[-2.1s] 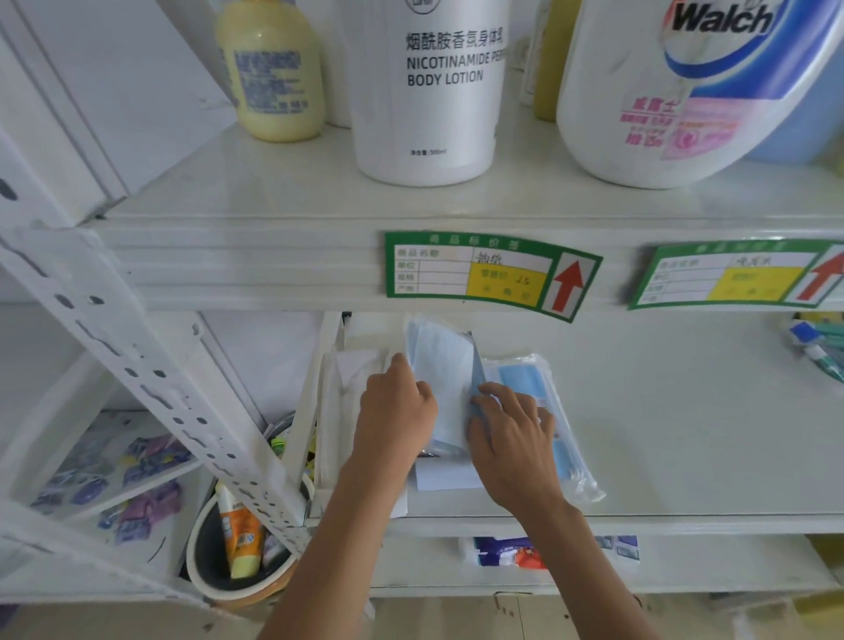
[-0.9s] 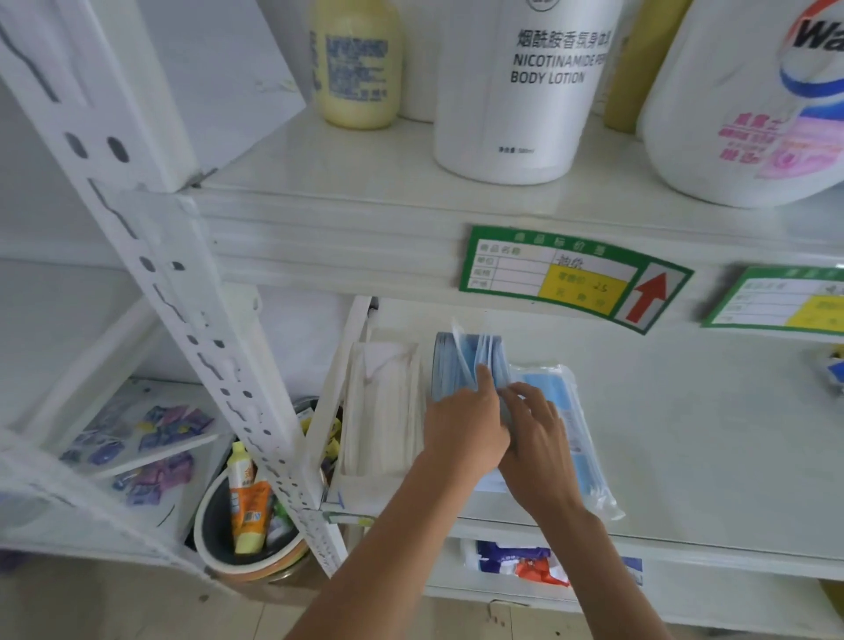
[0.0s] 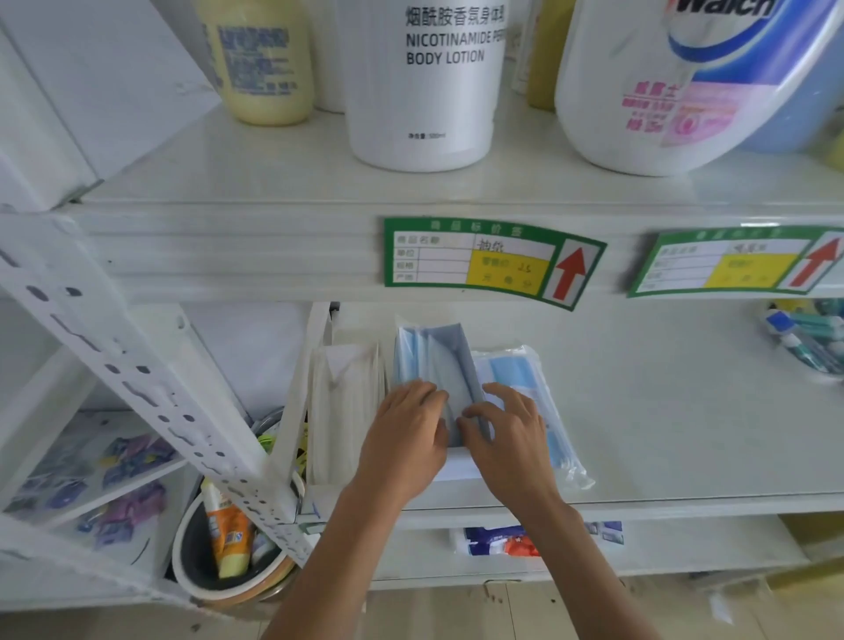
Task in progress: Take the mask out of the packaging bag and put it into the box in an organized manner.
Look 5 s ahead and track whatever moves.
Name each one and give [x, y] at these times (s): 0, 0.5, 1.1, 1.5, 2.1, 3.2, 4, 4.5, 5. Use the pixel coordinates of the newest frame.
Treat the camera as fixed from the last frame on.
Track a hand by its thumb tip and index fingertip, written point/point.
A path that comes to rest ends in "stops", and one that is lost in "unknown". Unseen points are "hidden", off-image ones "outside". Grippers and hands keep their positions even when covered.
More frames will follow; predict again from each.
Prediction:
wrapped white mask: hidden hidden hidden hidden [467, 378] [426, 376] [372, 373] [344, 374] [341, 375]
left hand: [436, 420]/[441, 399] [433, 420]/[436, 418] [439, 423]/[452, 372] [437, 417]/[440, 379] [431, 407]/[437, 381] [417, 392]/[406, 359] [355, 389]/[365, 370] [338, 397]/[333, 367] [337, 405]/[314, 380]
right hand: [465, 418]/[463, 418] [488, 416]/[471, 398] [476, 411]/[465, 400] [480, 400]/[475, 405] [494, 400]/[492, 417] [488, 412]/[476, 396] [429, 415]/[457, 433] [435, 410]/[459, 440] [468, 396]/[465, 406]

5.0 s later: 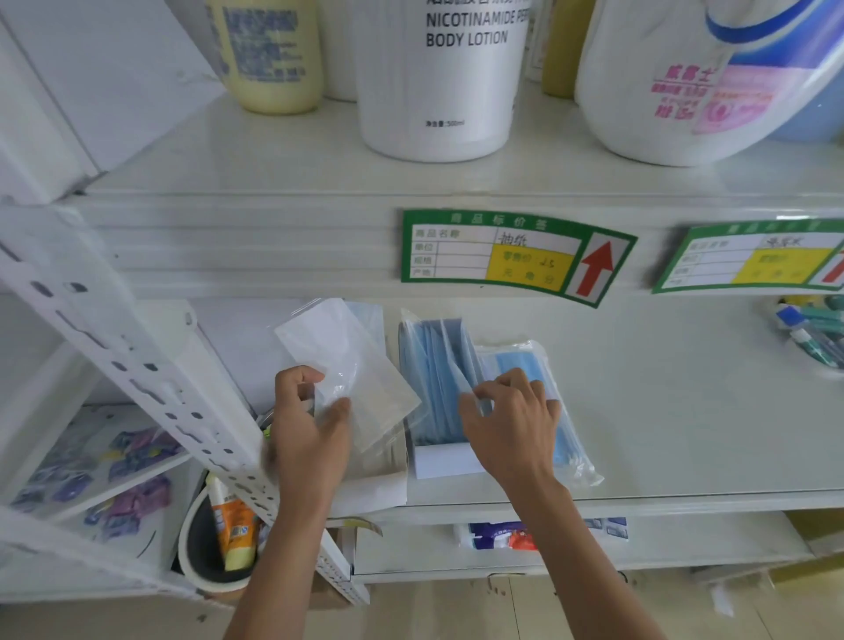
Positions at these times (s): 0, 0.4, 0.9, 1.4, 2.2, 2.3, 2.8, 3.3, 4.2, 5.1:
wrapped white mask: [348, 371] [364, 372] [414, 360] [440, 361] [477, 362] [464, 361] [480, 358] [501, 355] [308, 395] [348, 389]
left hand: [344, 400]/[320, 376] [350, 394]/[337, 363] [407, 366]/[398, 325] [492, 367]/[450, 312] [423, 357]/[429, 353] [426, 358]/[433, 353] [454, 379]/[447, 373] [469, 401]/[475, 382] [341, 485]/[314, 405] [361, 447]/[363, 401]
right hand: [475, 391]/[473, 402] [483, 399]/[483, 365] [466, 382]/[465, 390] [496, 369]/[479, 352] [490, 383]/[479, 406] [479, 395]/[472, 416] [497, 372]/[491, 394] [523, 373]/[536, 407] [355, 426]/[332, 437] [369, 442]/[350, 415]

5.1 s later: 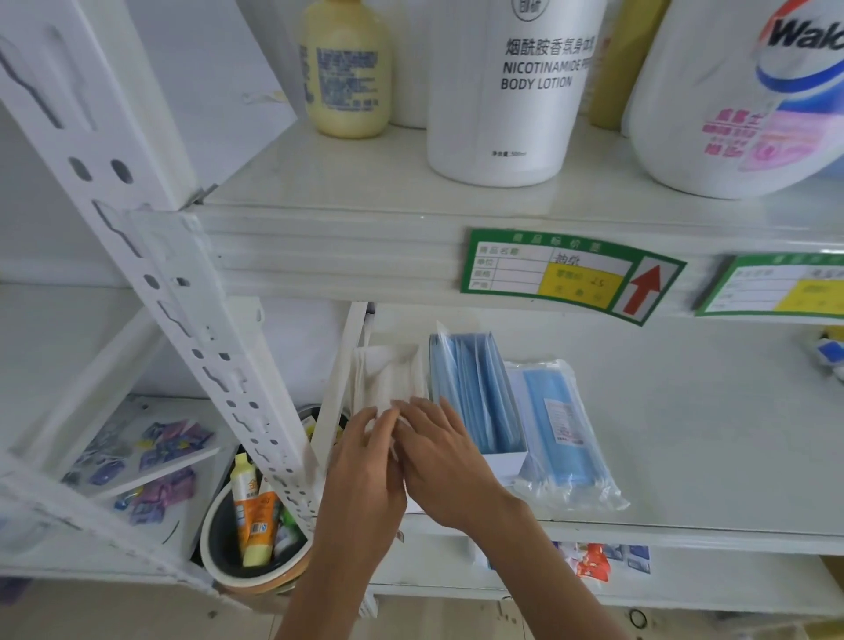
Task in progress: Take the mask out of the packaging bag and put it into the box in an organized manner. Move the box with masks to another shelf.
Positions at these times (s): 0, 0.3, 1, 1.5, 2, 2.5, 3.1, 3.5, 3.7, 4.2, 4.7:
box of blue masks: [476, 404] [476, 404] [476, 404] [476, 404] [480, 407] [476, 415] [540, 615] outside hidden hidden hidden
box of white masks: [388, 400] [388, 400] [388, 400] [388, 400] [398, 421] [395, 423] outside outside hidden hidden hidden
left hand: [392, 450]/[396, 406] [378, 464]/[381, 414] [399, 461]/[406, 437] [404, 461]/[404, 438] [384, 446]/[346, 407] [383, 473]/[367, 435] outside/[343, 632] outside unknown
right hand: [400, 446]/[382, 419] [441, 412]/[433, 396] [483, 419]/[467, 387] [475, 415]/[473, 378] [485, 418]/[499, 407] [486, 455]/[505, 419] outside/[519, 525] outside outside unknown

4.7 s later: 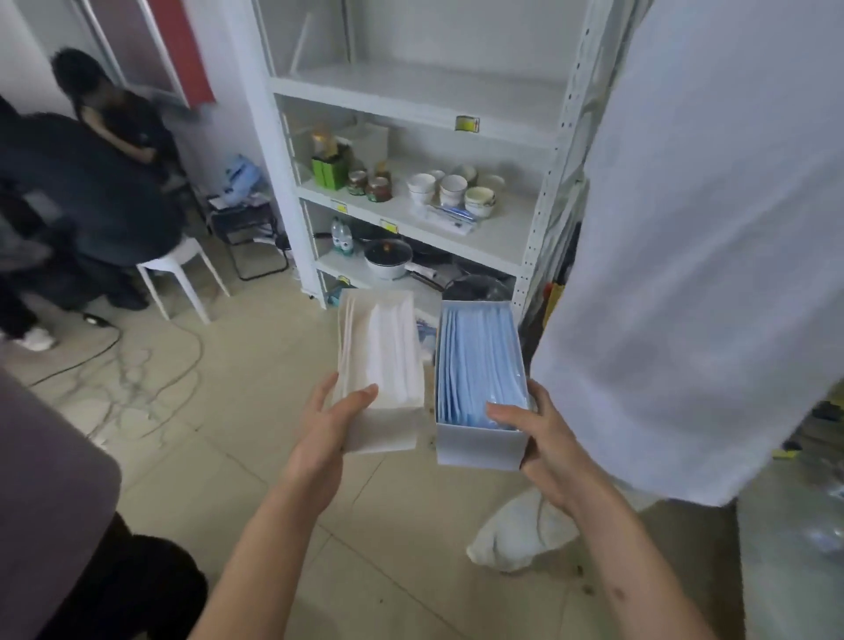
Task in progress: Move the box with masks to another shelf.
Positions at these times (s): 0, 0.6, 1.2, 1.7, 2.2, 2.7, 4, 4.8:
box of blue masks: [481, 380] [331, 286] [307, 210] [274, 164] [260, 124] [264, 51] [308, 47] hidden
box of white masks: [381, 368] [259, 286] [246, 212] [217, 163] [216, 122] [231, 62] [288, 45] hidden
left hand: [376, 389]/[345, 369] [249, 294]/[230, 297] [239, 209]/[229, 223] [208, 157]/[207, 175] [209, 123]/[211, 127] [221, 69]/[229, 68] [271, 26]/[287, 40] [330, 58]/[342, 53]
right hand: [488, 412]/[505, 375] [328, 299]/[350, 282] [304, 211]/[318, 211] [270, 162]/[283, 166] [255, 122]/[266, 126] [261, 53]/[270, 59] [308, 31]/[317, 49] [344, 78]/[356, 80]

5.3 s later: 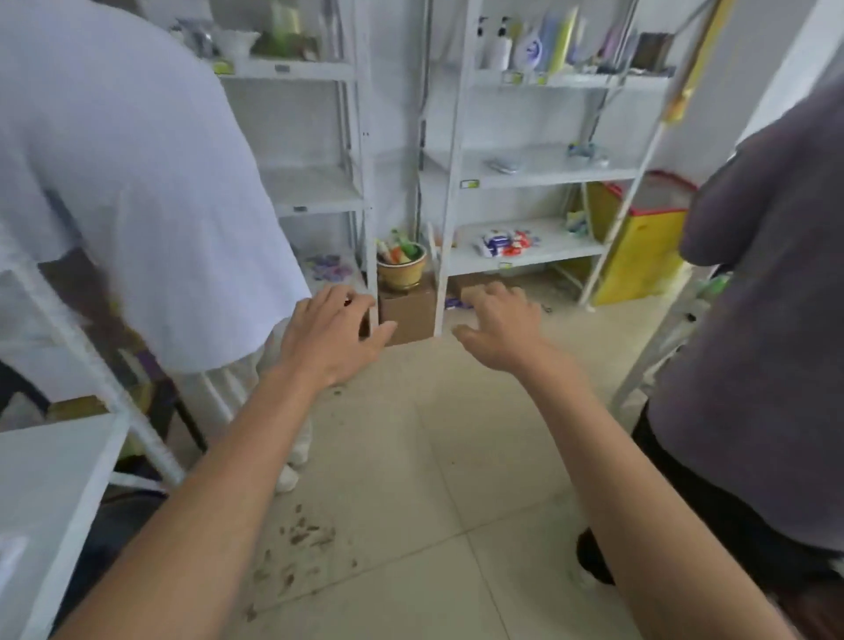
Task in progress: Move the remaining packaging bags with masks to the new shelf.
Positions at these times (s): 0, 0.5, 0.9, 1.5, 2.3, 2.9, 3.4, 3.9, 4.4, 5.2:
plastic pack of blue masks: [502, 166] [502, 166] [502, 166] [502, 166] [502, 166] [502, 166] [502, 166] [514, 166] [531, 164] [590, 169]
plastic pack of blue masks: hidden hidden hidden hidden [497, 167] [497, 167] [497, 167] [499, 167] [510, 167] [570, 170]
left hand: [390, 320]/[372, 307] [480, 277]/[465, 259] [484, 226]/[478, 214] [502, 192]/[496, 186] [505, 157]/[501, 152] [510, 150]/[505, 148] [509, 156]/[503, 159] [508, 164]/[502, 168] [512, 163]/[510, 165] [563, 162]/[564, 167]
right hand: [457, 328]/[466, 304] [522, 295]/[536, 277] [519, 242]/[532, 230] [527, 208]/[537, 198] [525, 162]/[530, 161] [527, 151]/[532, 151] [521, 151]/[523, 153] [512, 164]/[521, 170] [526, 162]/[533, 167] [577, 172]/[589, 176]

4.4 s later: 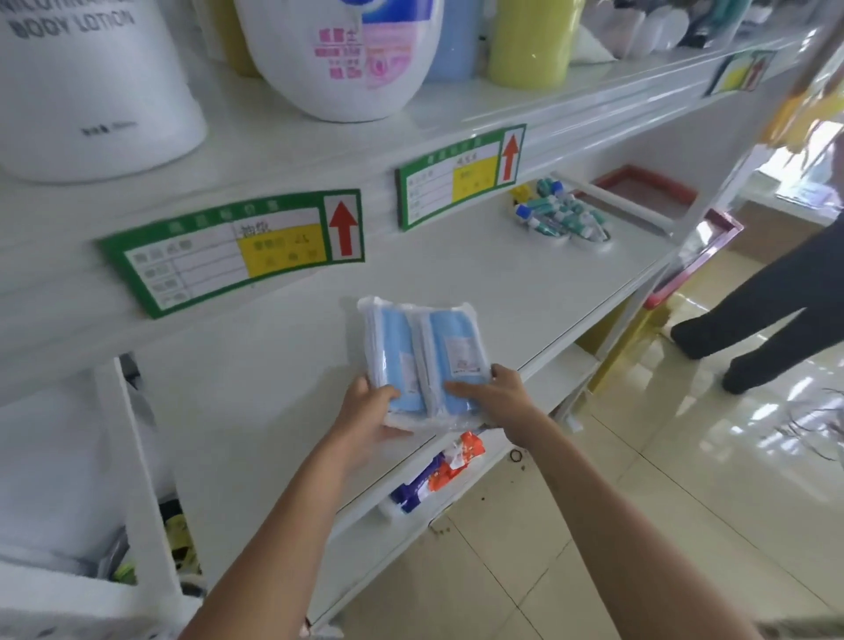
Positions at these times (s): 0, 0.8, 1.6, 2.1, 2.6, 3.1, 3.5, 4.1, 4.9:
plastic pack of blue masks: [456, 359] [748, 540] hidden hidden hidden hidden hidden hidden hidden
plastic pack of blue masks: [394, 360] [616, 451] hidden hidden hidden hidden hidden hidden hidden
left hand: [400, 395]/[394, 384] [618, 495]/[598, 456] unknown
right hand: [446, 387]/[467, 382] [706, 571]/[744, 557] unknown

